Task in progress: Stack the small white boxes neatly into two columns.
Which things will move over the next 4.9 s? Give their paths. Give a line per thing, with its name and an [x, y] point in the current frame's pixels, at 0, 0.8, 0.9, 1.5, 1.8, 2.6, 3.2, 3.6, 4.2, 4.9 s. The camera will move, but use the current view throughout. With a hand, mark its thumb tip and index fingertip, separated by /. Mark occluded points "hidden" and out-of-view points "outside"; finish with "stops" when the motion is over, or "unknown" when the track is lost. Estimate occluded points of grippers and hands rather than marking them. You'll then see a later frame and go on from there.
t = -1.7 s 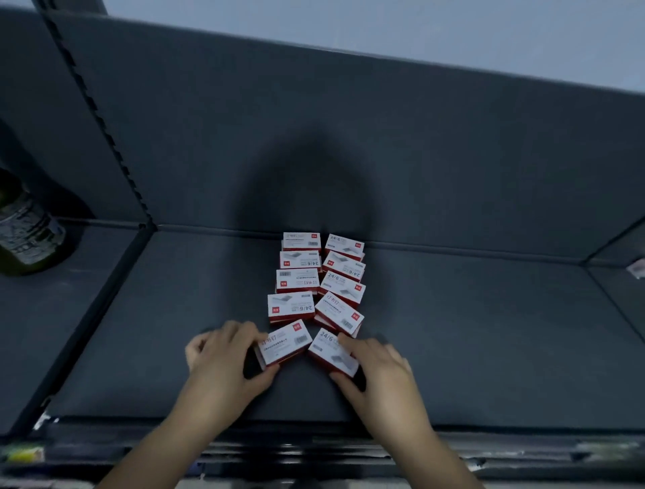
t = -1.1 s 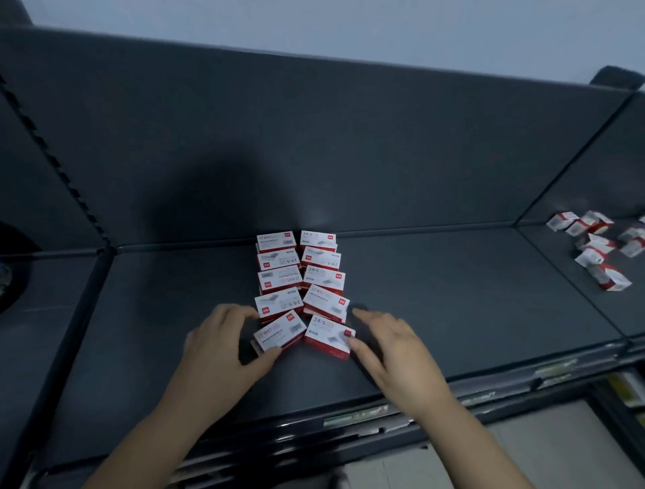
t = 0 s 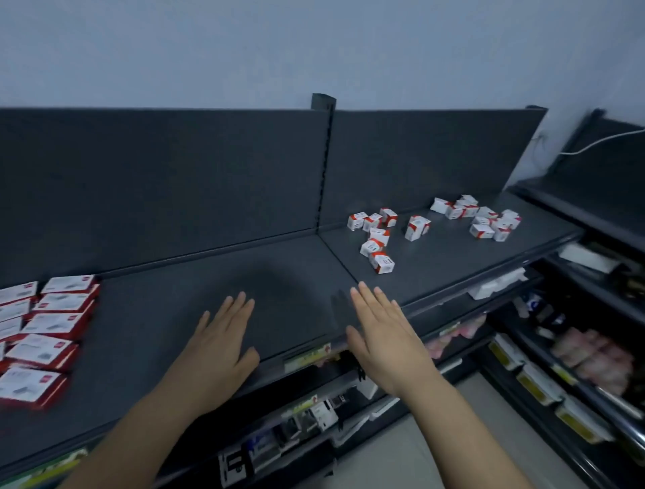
small white and red box: [482, 231] [482, 231] [482, 231] [482, 231] [482, 231] [482, 231] [482, 231] [468, 233] [469, 239] [471, 241]
small white and red box: [501, 233] [501, 233] [501, 233] [501, 233] [501, 233] [501, 233] [501, 233] [494, 221] [473, 228] [468, 230]
left hand: [256, 339]/[247, 291] [386, 271]/[390, 237] [399, 267]/[402, 236] [468, 255]/[461, 226] [469, 256]/[462, 227] [476, 232]/[456, 213] [482, 231]/[478, 213] [471, 238]/[470, 221] [480, 239]/[468, 222] [473, 242]/[466, 232]
right hand: [349, 321]/[355, 281] [460, 272]/[468, 251] [471, 268]/[480, 247] [542, 246]/[522, 230] [521, 250]/[514, 229] [488, 232]/[483, 213] [497, 234]/[485, 220] [491, 230]/[487, 216] [476, 236]/[466, 219] [500, 228]/[496, 212]

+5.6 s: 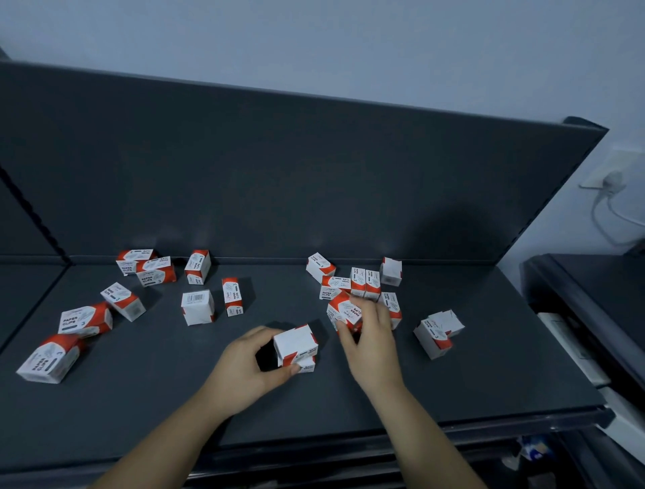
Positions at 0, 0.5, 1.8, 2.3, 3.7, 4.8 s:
small white and red box: [302, 364] [302, 357] [109, 387] outside outside outside
small white and red box: [295, 344] [295, 338] [65, 378] outside outside outside
small white and red box: [346, 310] [347, 332] [191, 343] outside outside outside
small white and red box: [338, 320] [340, 346] [177, 372] outside outside outside
left hand: [295, 368]/[294, 339] [296, 363]/[294, 329] [93, 411]/[64, 361] outside outside outside
right hand: [339, 323]/[348, 300] [347, 355]/[346, 326] [188, 380]/[196, 342] outside outside outside

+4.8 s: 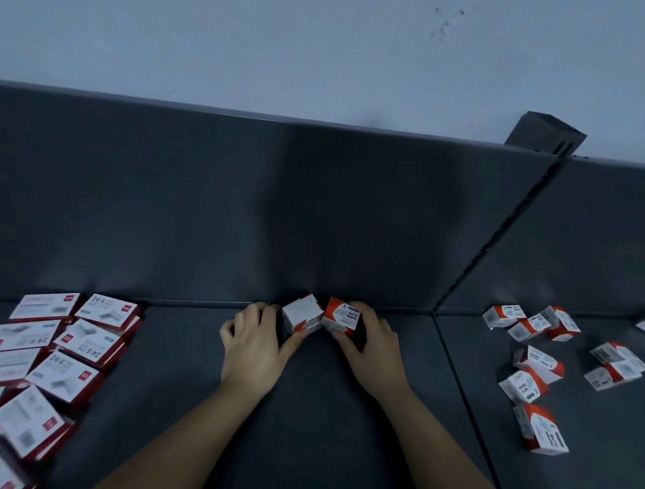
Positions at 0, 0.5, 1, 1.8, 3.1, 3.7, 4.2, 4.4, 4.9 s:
left hand: [302, 327]/[276, 311] [310, 334]/[276, 305] [299, 332]/[276, 301] [593, 440]/[562, 371] outside outside outside outside outside
right hand: [335, 331]/[347, 303] [335, 333]/[356, 297] [363, 365]/[388, 321] outside outside outside outside outside outside

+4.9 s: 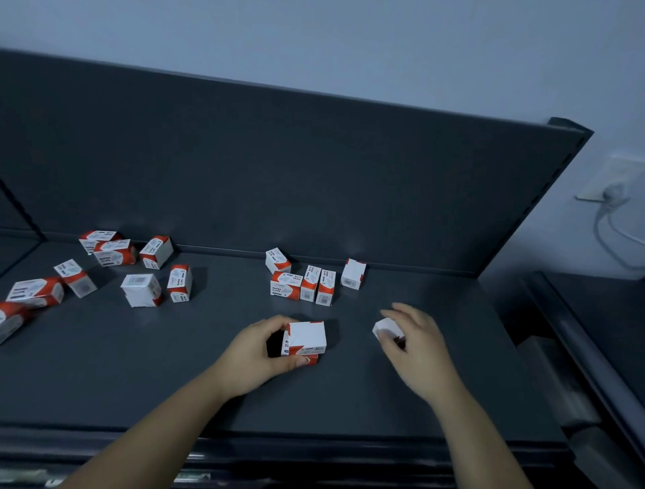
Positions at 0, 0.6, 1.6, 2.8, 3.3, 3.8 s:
small white and red box: [298, 351] [293, 346] [294, 344] outside outside outside
small white and red box: [306, 337] [301, 331] [302, 329] outside outside outside
small white and red box: [387, 330] [342, 330] [341, 342] outside outside outside
small white and red box: [326, 287] [326, 287] [342, 327] outside outside outside
left hand: [304, 361]/[303, 328] [300, 355]/[297, 325] [303, 353]/[298, 321] outside outside outside
right hand: [382, 331]/[381, 310] [333, 279]/[334, 257] [344, 345]/[343, 309] outside/[8, 341] outside outside

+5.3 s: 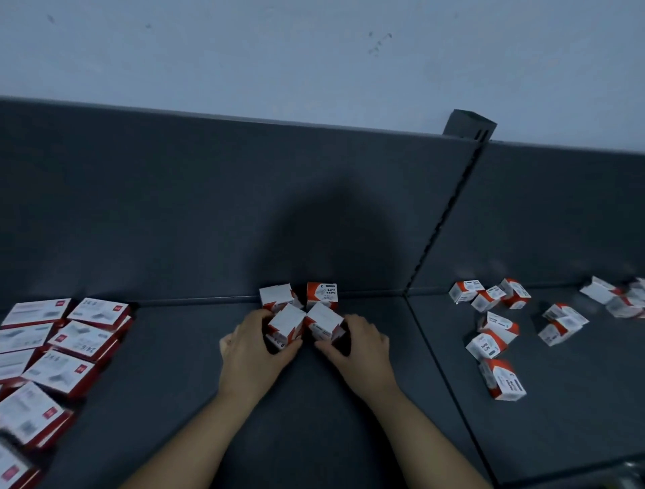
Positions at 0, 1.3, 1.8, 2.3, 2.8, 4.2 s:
small white and red box: [502, 380] [502, 380] [502, 380] [512, 391] [508, 376] [527, 369]
small white and red box: [486, 345] [486, 345] [486, 345] [486, 345] [489, 343] [526, 355]
left hand: [299, 336]/[275, 313] [499, 387]/[474, 331] [541, 418]/[503, 359] [540, 407]/[502, 374] [512, 384]/[509, 356] [554, 374]/[511, 350]
right hand: [317, 340]/[335, 326] [547, 408]/[545, 358] [595, 430]/[576, 376] [543, 379]/[516, 346] [500, 347]/[484, 329] [577, 331]/[559, 309]

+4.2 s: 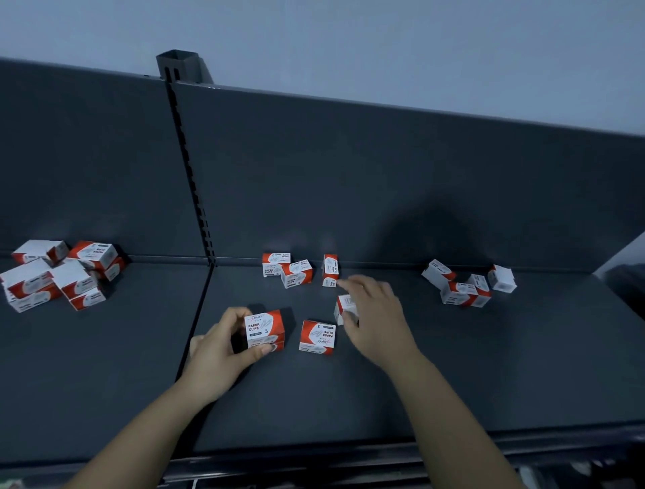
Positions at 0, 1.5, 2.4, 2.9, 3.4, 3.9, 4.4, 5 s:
small white and red box: [266, 343] [259, 352] [101, 443] outside outside outside outside outside
small white and red box: [264, 327] [257, 334] [90, 416] outside outside outside outside outside
small white and red box: [317, 337] [310, 357] [197, 421] [68, 427] [25, 389] [41, 324] [50, 314] [42, 320]
small white and red box: [346, 309] [319, 340] [210, 390] [84, 394] [40, 368] [52, 309] [58, 301] [47, 302]
left hand: [271, 348]/[254, 321] [260, 359]/[243, 339] [105, 448]/[63, 435] outside outside [3, 325]/outside [8, 319]/outside outside
right hand: [348, 308]/[339, 285] [313, 363]/[315, 326] [205, 426]/[208, 383] [80, 432]/[73, 393] [11, 401]/[44, 356] [30, 334]/[56, 301] [39, 323]/[71, 284] [121, 332]/[150, 292]

